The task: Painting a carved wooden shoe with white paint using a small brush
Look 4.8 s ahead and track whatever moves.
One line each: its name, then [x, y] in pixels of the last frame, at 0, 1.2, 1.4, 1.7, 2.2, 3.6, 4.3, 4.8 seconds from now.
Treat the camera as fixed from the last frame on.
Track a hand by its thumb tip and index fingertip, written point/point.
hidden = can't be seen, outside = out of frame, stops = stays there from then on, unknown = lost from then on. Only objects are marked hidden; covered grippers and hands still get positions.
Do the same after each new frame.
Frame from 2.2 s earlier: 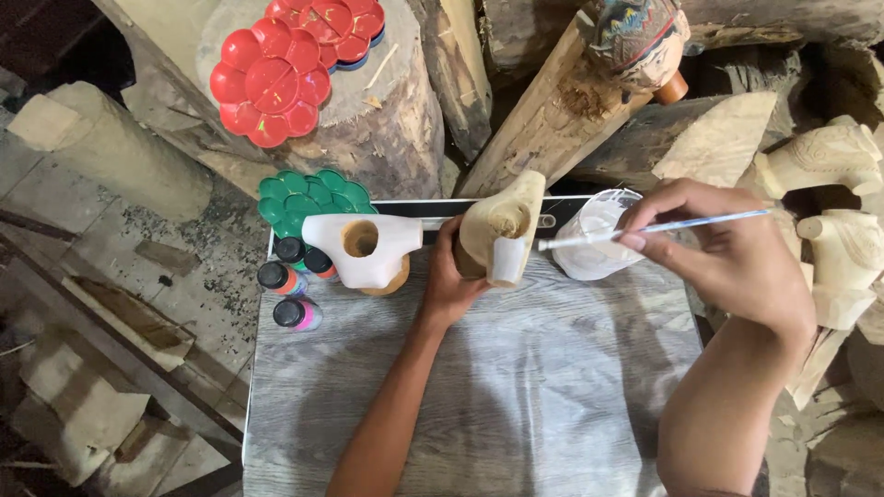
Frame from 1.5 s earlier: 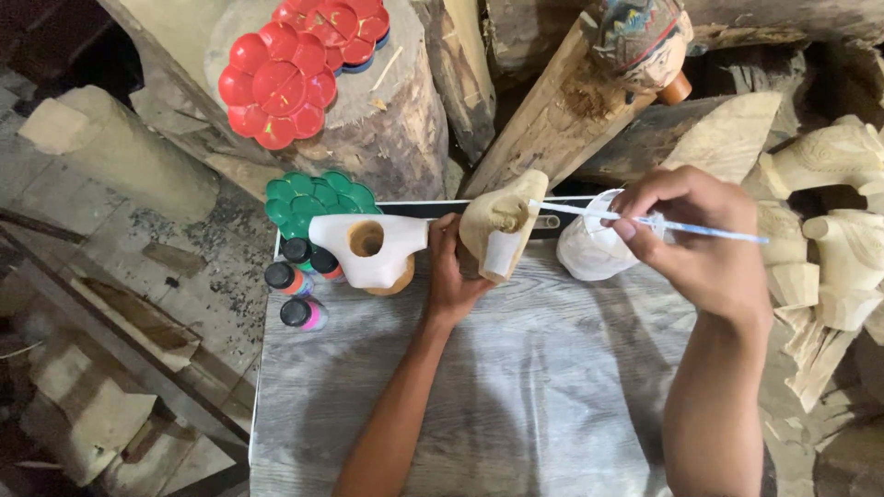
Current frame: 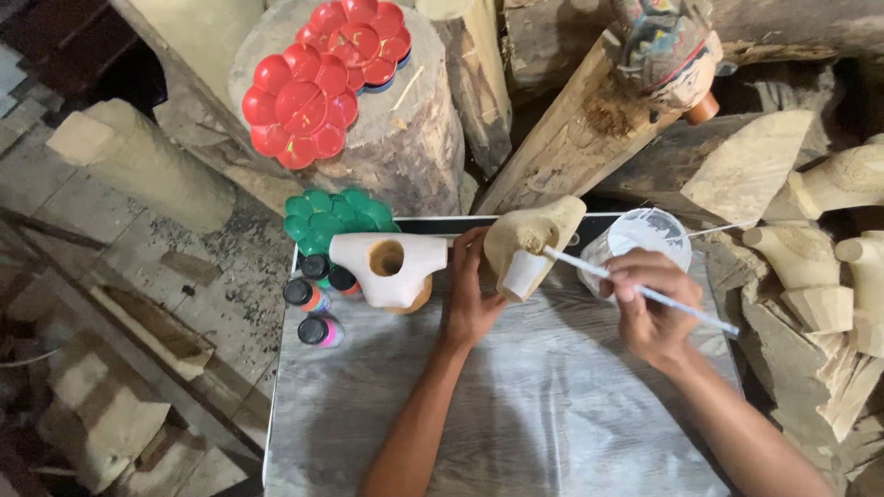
small blue and white paintbrush: [638, 289] [605, 304] [601, 305] [613, 298] [612, 296] [615, 298] [602, 319] [613, 304]
left hand: [526, 284]/[495, 233] [519, 268]/[490, 208] [519, 268]/[489, 207] [521, 268]/[493, 209] [518, 263]/[493, 210] [518, 263]/[490, 207] [519, 269]/[492, 211] [517, 259]/[491, 207]
right hand: [625, 288]/[620, 277] [586, 303]/[581, 295] [584, 304]/[579, 296] [598, 296]/[592, 289] [598, 295]/[593, 287] [593, 288]/[588, 287] [587, 309]/[575, 309] [592, 296]/[586, 290]

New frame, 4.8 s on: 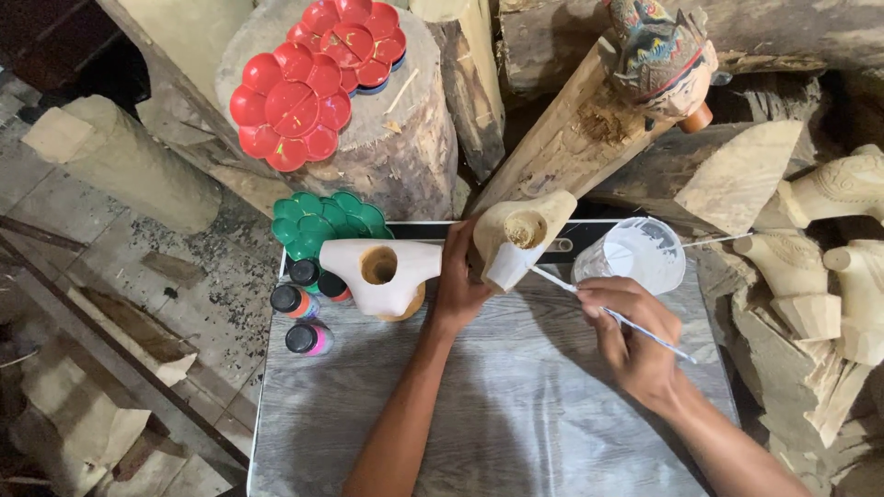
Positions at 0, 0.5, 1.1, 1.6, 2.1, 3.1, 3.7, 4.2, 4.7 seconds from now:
small blue and white paintbrush: [612, 313] [609, 314] [616, 306] [606, 325] [594, 337] [615, 263] [594, 283] [578, 304] [602, 256]
left hand: [513, 265]/[487, 212] [514, 265]/[484, 207] [515, 272]/[488, 214] [516, 280]/[486, 215] [518, 285]/[485, 217] [513, 277]/[487, 217] stops
right hand: [591, 305]/[584, 299] [591, 306]/[584, 304] [594, 296]/[585, 293] [591, 319]/[577, 317] [584, 339]/[565, 327] [596, 268]/[580, 257] [565, 290]/[550, 282] [554, 308]/[545, 302] [583, 260]/[570, 249]

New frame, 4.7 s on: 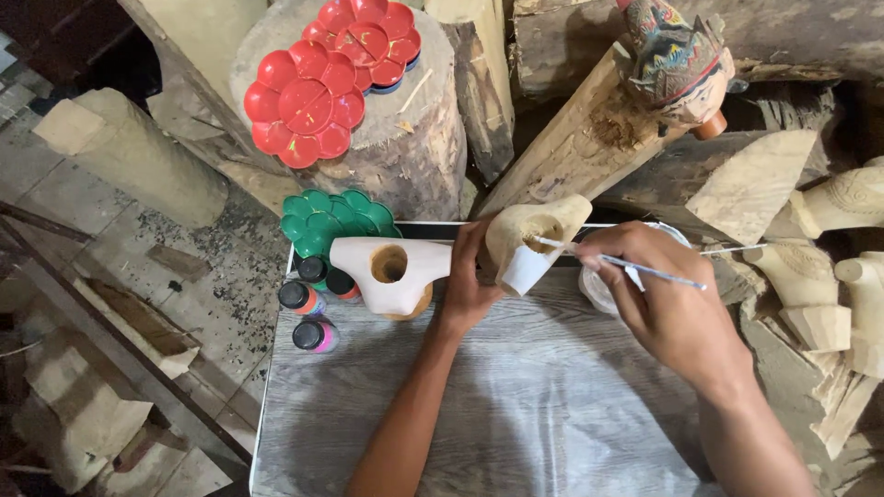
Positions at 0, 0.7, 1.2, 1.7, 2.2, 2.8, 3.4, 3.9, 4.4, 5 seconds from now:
small blue and white paintbrush: [617, 261] [604, 262] [612, 257] [612, 279] [597, 299] [626, 259] [622, 258] [602, 277] [602, 291] [599, 286]
right hand: [598, 264]/[585, 253] [583, 264]/[571, 258] [593, 262]/[579, 252] [587, 288]/[569, 282] [575, 304]/[562, 302] [611, 262]/[602, 254] [600, 262]/[589, 255] [574, 284]/[559, 280] [573, 292]/[563, 297] [568, 289]/[555, 289]

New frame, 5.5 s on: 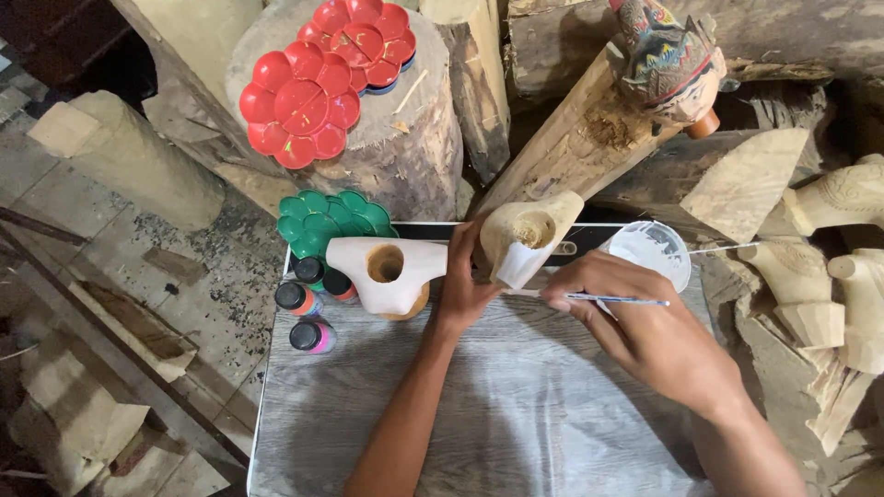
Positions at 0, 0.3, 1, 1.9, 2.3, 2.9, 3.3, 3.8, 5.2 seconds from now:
small blue and white paintbrush: [584, 297] [615, 255] [618, 262] [583, 304] [614, 272] [605, 282] [608, 275] [596, 288] [622, 253]
right hand: [566, 305]/[548, 300] [595, 260]/[584, 256] [601, 265]/[592, 263] [565, 315]/[549, 305] [589, 270]/[582, 268] [585, 285]/[571, 283] [583, 282]/[570, 274] [576, 295]/[562, 295] [601, 256]/[593, 249]

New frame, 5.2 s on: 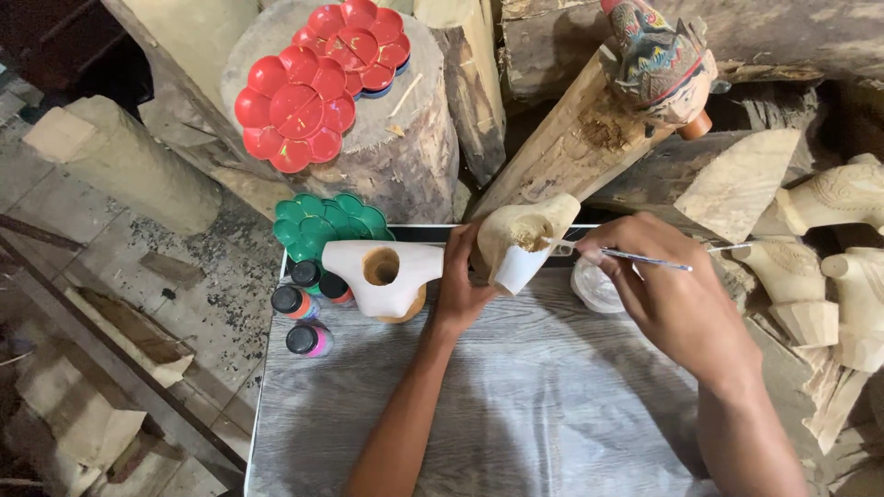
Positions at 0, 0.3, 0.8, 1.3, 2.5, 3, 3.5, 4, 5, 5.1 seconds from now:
small blue and white paintbrush: [615, 254] [585, 304] [601, 272] [600, 264] [602, 263] [601, 267] [602, 272] [598, 274] [594, 273] [590, 285]
right hand: [593, 256]/[586, 250] [567, 307]/[552, 306] [578, 276]/[568, 273] [583, 265]/[573, 265] [585, 266]/[573, 265] [579, 277]/[567, 271] [580, 285]/[561, 283] [574, 282]/[567, 284] [577, 276]/[566, 282] [577, 297]/[558, 294]

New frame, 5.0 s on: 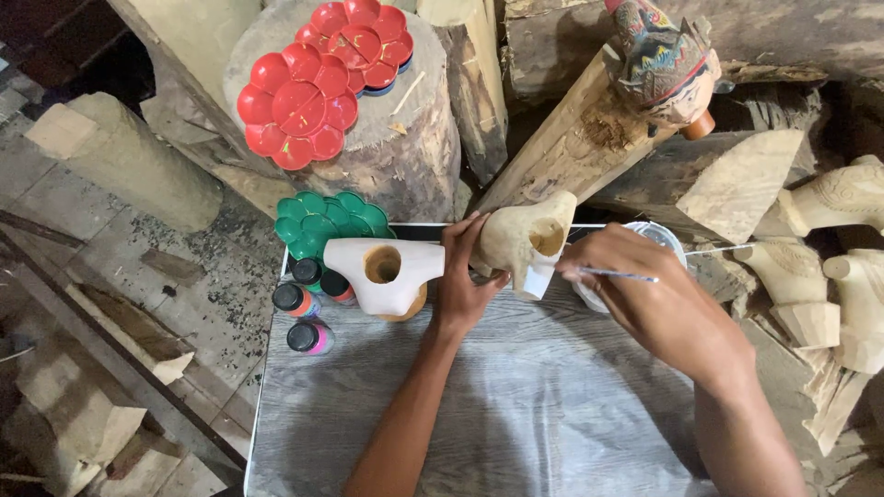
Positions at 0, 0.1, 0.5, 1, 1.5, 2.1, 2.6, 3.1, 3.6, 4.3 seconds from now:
small blue and white paintbrush: [597, 272] [592, 284] [610, 254] [607, 272] [703, 219] [638, 255] [678, 241] [736, 224] [626, 255] [603, 256]
right hand: [579, 275]/[568, 281] [579, 296]/[560, 293] [593, 260]/[581, 261] [588, 283]/[566, 281] [676, 224]/[673, 227] [614, 264]/[618, 269] [641, 253]/[641, 251] [696, 233]/[696, 220] [601, 269]/[595, 262] [588, 272]/[579, 268]

